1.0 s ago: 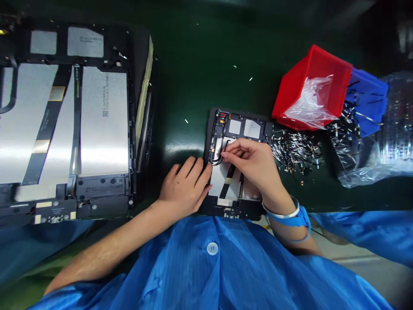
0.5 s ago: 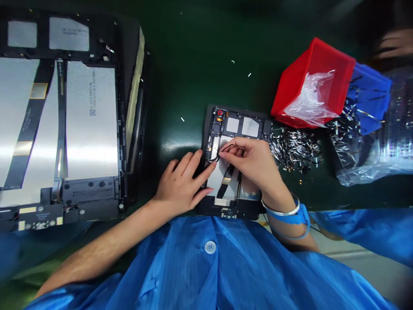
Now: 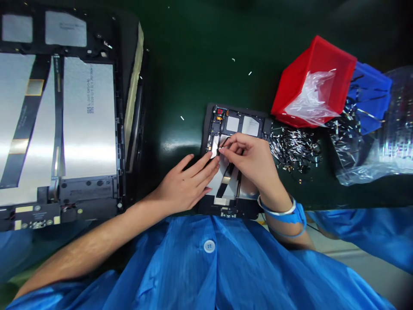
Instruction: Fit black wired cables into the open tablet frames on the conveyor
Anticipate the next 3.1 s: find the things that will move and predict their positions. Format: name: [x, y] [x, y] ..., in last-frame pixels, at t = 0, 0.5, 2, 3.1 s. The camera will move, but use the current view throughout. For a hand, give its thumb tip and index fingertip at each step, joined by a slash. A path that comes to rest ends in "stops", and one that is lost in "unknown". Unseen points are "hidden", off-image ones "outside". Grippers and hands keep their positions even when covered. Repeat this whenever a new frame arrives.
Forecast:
open black tablet frame: [235, 163] [235, 163] [231, 168] outside
left hand: [211, 186]/[219, 166] [209, 185]/[221, 169] [210, 208]/[201, 173] outside
right hand: [220, 150]/[221, 151] [220, 144]/[221, 145] [256, 180]/[256, 164] [336, 182]/[330, 172]

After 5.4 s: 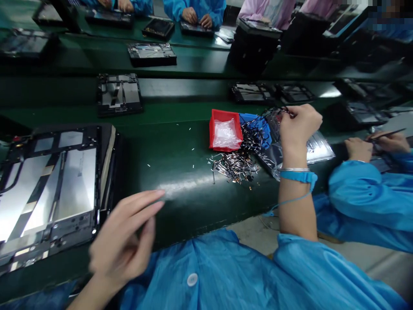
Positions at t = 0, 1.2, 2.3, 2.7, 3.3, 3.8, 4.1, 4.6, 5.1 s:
thin black flex cable: hidden hidden hidden hidden [203, 176] [204, 174] [199, 166] [203, 168] [202, 169]
bunch of black flex cables: [281, 116] [198, 170] [215, 177] stops
left hand: [148, 236]/[156, 222] [176, 186]/[184, 175] [199, 197]/[196, 174] [211, 199]/[212, 178] [203, 176]/[209, 181] [202, 173]/[209, 176] [199, 169]/[205, 164] [199, 171]/[207, 168] [200, 172]/[207, 169]
right hand: [285, 111]/[281, 107] [207, 185]/[206, 187] [225, 192]/[222, 196] [238, 177]/[245, 178] [209, 168]/[205, 168] [212, 158]/[209, 165] [220, 147]/[214, 146] [212, 156]/[209, 163] [205, 165]/[201, 169]

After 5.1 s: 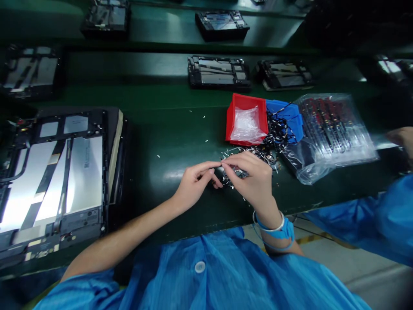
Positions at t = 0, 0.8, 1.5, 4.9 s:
thin black flex cable: [220, 167] [217, 162] [258, 159] [308, 155]
left hand: [218, 170]/[224, 166] [218, 167]/[225, 156] [187, 90]/[180, 72] unknown
right hand: [223, 162]/[219, 166] [258, 139]/[250, 131] [258, 157]/[260, 159] [311, 158]/[309, 154]

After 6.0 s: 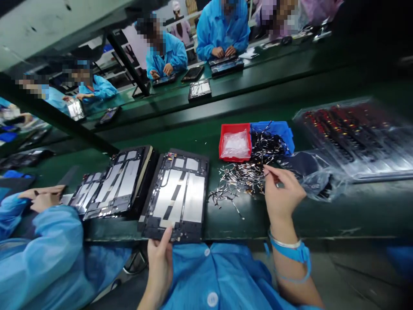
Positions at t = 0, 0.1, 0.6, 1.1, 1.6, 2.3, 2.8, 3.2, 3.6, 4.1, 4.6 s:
open black tablet frame: [177, 195] [181, 198] [196, 199] [196, 199] [196, 199] [196, 199] [196, 199] [196, 199] [196, 199] [184, 198] [169, 131]
thin black flex cable: [264, 172] [261, 178] [171, 196] [168, 194] [168, 194] [172, 193] [173, 189] [172, 187] [171, 188] hidden hidden
left hand: [169, 224]/[162, 222] [172, 231]/[169, 229] [137, 223]/[143, 217] [161, 218]/[162, 199] [164, 214]/[167, 202] [168, 215]/[171, 199] [167, 214]/[173, 201] [167, 214]/[174, 201] [165, 213]/[168, 196] [154, 216]/[155, 193] [161, 205]/[155, 189]
right hand: [268, 170]/[261, 167] [263, 177]/[259, 173] [171, 192]/[172, 185] [168, 191]/[170, 188] [170, 187]/[171, 189] [171, 183]/[175, 184] [174, 183]/[175, 184] [176, 180]/[175, 177] [176, 187]/[176, 182] [194, 218]/[203, 207] [186, 129]/[186, 136]

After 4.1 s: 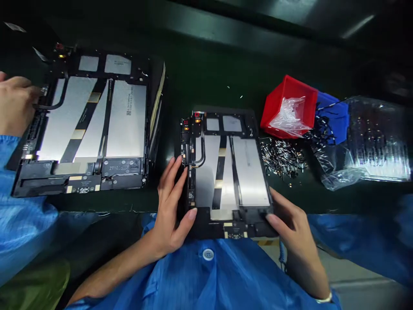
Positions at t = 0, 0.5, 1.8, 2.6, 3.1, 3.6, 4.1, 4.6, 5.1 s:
open black tablet frame: [230, 174] [206, 29] [136, 29] stops
thin black flex cable: hidden hidden [269, 157] [249, 150] [247, 157] [244, 158] [249, 159] [240, 157] [192, 162]
left hand: [198, 205]/[196, 164] [182, 176]/[173, 149] [250, 169]/[264, 148] [247, 166]/[251, 167] [243, 164]/[256, 162] [243, 163]/[247, 166] [240, 162]/[247, 163] [244, 161]/[245, 166] [179, 191]/[177, 166]
right hand: [256, 207]/[250, 188] [238, 44]/[226, 63] [271, 156]/[271, 158] [247, 157]/[252, 158] [252, 155]/[248, 156] [245, 161]/[240, 162] [275, 142]/[268, 140] [246, 151]/[237, 151] [193, 160]/[193, 149]

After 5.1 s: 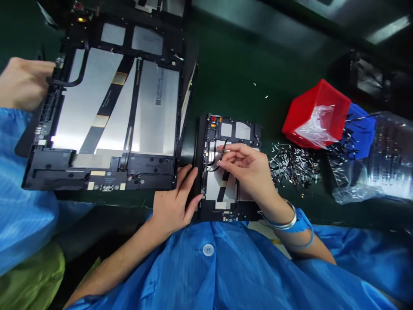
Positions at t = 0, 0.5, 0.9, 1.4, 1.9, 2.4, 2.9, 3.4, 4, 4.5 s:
open black tablet frame: [231, 169] [231, 169] [231, 169] [231, 169] [231, 169] [231, 169] [231, 169] [312, 123] [256, 31] [235, 3]
left hand: [198, 193]/[201, 168] [204, 193]/[203, 170] [206, 188]/[203, 170] [209, 191]/[212, 166] [209, 191]/[211, 166] [208, 190]/[212, 166] [201, 195]/[197, 169] [251, 211]/[318, 198] [244, 35]/[237, 27] [220, 13]/outside
right hand: [217, 162]/[217, 151] [213, 160]/[214, 152] [217, 155]/[219, 155] [217, 154]/[218, 155] [222, 162]/[216, 156] [221, 156]/[215, 147] [317, 158]/[320, 152] [265, 177]/[262, 157] [324, 182]/[310, 175] [296, 181]/[285, 183]

